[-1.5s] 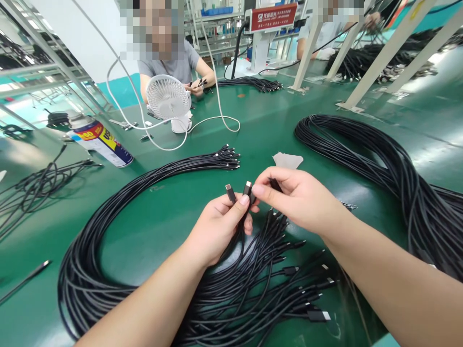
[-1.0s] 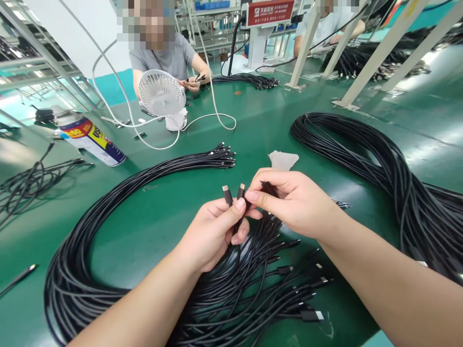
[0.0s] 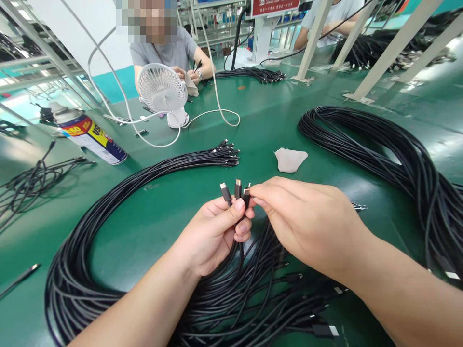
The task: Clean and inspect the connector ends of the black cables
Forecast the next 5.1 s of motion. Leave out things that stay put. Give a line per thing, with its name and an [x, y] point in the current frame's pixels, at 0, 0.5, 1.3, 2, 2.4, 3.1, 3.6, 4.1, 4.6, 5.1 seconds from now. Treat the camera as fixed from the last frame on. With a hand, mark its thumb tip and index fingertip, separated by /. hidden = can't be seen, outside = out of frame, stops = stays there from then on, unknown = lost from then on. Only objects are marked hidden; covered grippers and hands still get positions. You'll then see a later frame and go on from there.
left hand: [250, 201]/[253, 206] [256, 203]/[255, 208] [258, 203]/[255, 208] [255, 201]/[257, 207] [257, 204]/[255, 208] [258, 202]/[255, 209] [258, 202]/[256, 209] [260, 203]/[256, 208] [269, 206]/[257, 216] [263, 204]/[259, 212]
right hand: [267, 198]/[249, 198] [267, 198]/[253, 199] [271, 199]/[251, 193] [269, 198]/[251, 193] [268, 198]/[251, 194] [268, 197]/[253, 197] [270, 199]/[256, 199] [268, 195]/[257, 201] [255, 194]/[256, 206] [260, 189]/[253, 198]

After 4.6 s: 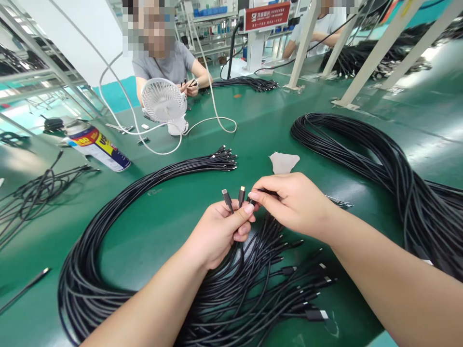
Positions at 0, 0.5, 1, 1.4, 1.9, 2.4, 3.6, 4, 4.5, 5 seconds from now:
bunch of black USB cables: [241, 204] [239, 204] [240, 205] [240, 205] [239, 204] [241, 206] [233, 202] stops
thin black scraper tool: [271, 194] [275, 190] [277, 195] [279, 189] [282, 182] [276, 192] hidden hidden [277, 191] [271, 187]
left hand: [263, 204]/[254, 214] [258, 202]/[256, 211] [260, 204]/[256, 214] [259, 203]/[258, 211] [259, 204]/[257, 213] [256, 205]/[260, 219] [253, 200]/[255, 203] [253, 200]/[252, 204] [248, 195]/[247, 197] [249, 198]/[251, 196]
right hand: [252, 194]/[253, 205] [256, 190]/[250, 198] [259, 198]/[254, 207] [260, 190]/[257, 197] [261, 183]/[262, 190] [250, 201]/[260, 210] [263, 190]/[250, 196] [265, 198]/[248, 197] [256, 188]/[259, 196] [248, 189]/[251, 196]

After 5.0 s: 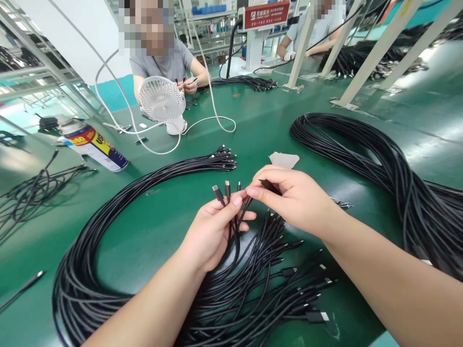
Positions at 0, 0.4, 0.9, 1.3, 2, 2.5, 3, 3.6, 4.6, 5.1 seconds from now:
bunch of black USB cables: [231, 201] [238, 205] [240, 208] [240, 209] [238, 205] [237, 204] [238, 204] [238, 203] [244, 204] [244, 205]
left hand: [248, 199]/[250, 197] [260, 208]/[258, 212] [262, 211]/[262, 212] [255, 204]/[261, 211] [254, 202]/[262, 207] [253, 200]/[256, 207] [254, 200]/[257, 206] [253, 199]/[255, 208] [260, 205]/[261, 214] [261, 206]/[261, 213]
right hand: [248, 190]/[250, 197] [244, 188]/[247, 196] [247, 189]/[247, 193] [244, 193]/[252, 204] [264, 196]/[251, 197] [260, 196]/[250, 198] [262, 197]/[248, 192] [268, 196]/[248, 189] [261, 193]/[251, 196] [262, 196]/[254, 199]

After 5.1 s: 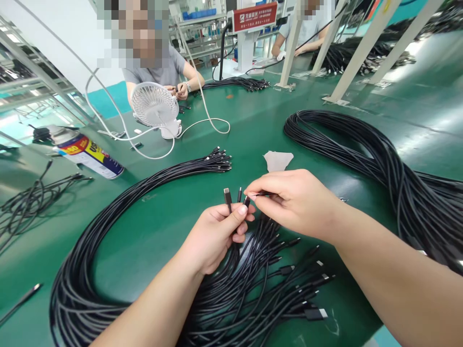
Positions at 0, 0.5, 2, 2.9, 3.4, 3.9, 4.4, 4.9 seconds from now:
bunch of black USB cables: [238, 206] [235, 208] [228, 204] [235, 200] stops
left hand: [254, 206]/[255, 213] [256, 207]/[255, 216] [245, 200]/[243, 203] [246, 200]/[250, 202] [246, 200]/[252, 208] [245, 203]/[247, 219] stops
right hand: [256, 196]/[248, 199] [242, 196]/[250, 203] [240, 191]/[248, 204] [252, 186]/[244, 189] [252, 195]/[241, 196] [250, 198]/[243, 198] [256, 198]/[244, 196] [258, 197]/[243, 193]

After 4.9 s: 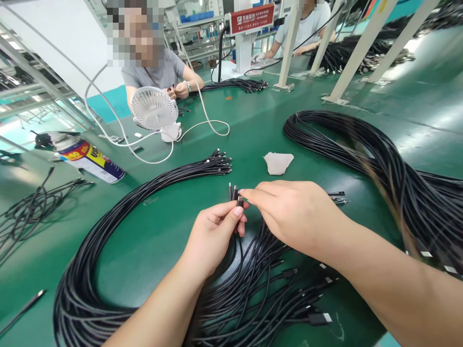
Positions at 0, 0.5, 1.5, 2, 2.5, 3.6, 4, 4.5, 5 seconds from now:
thin black scraper tool: hidden hidden hidden [258, 200] [262, 198] [267, 187] [261, 187] hidden hidden
left hand: [247, 205]/[248, 223] [247, 205]/[247, 222] [247, 204]/[250, 215] [243, 201]/[247, 204] [245, 203]/[250, 206] [248, 206]/[251, 212] [252, 208]/[240, 215] [252, 211]/[232, 217] [252, 213]/[234, 217]
right hand: [259, 200]/[243, 195] [255, 202]/[247, 202] [258, 202]/[245, 199] [250, 201]/[243, 207] [250, 201]/[246, 210] [254, 188]/[252, 196] [253, 188]/[244, 177] [252, 208]/[243, 208] [255, 208]/[245, 209]

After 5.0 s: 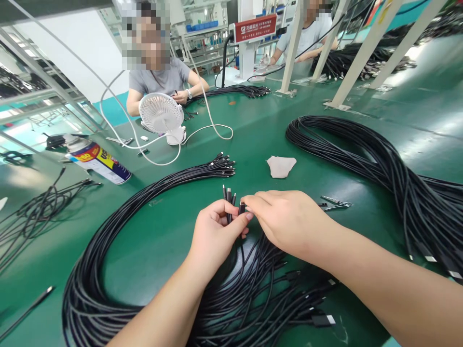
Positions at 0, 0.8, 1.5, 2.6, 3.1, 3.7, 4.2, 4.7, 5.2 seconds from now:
bunch of black USB cables: [234, 207] [234, 206] [234, 208] [234, 207] [236, 206] [235, 207] [233, 207] [234, 206] [230, 217]
thin black scraper tool: hidden hidden hidden hidden [265, 199] [268, 188] [279, 180] [290, 205] hidden
small pale wiping cloth: [281, 167] [281, 167] [281, 167] [281, 167] [281, 167] [281, 167] [281, 167] [273, 168] [223, 213]
right hand: [259, 210]/[248, 211] [263, 213]/[244, 203] [261, 214]/[249, 209] [253, 202]/[248, 208] [255, 200]/[250, 205] [253, 186]/[256, 196] [267, 183]/[270, 177] [274, 166]/[273, 170] [234, 216]/[245, 216]

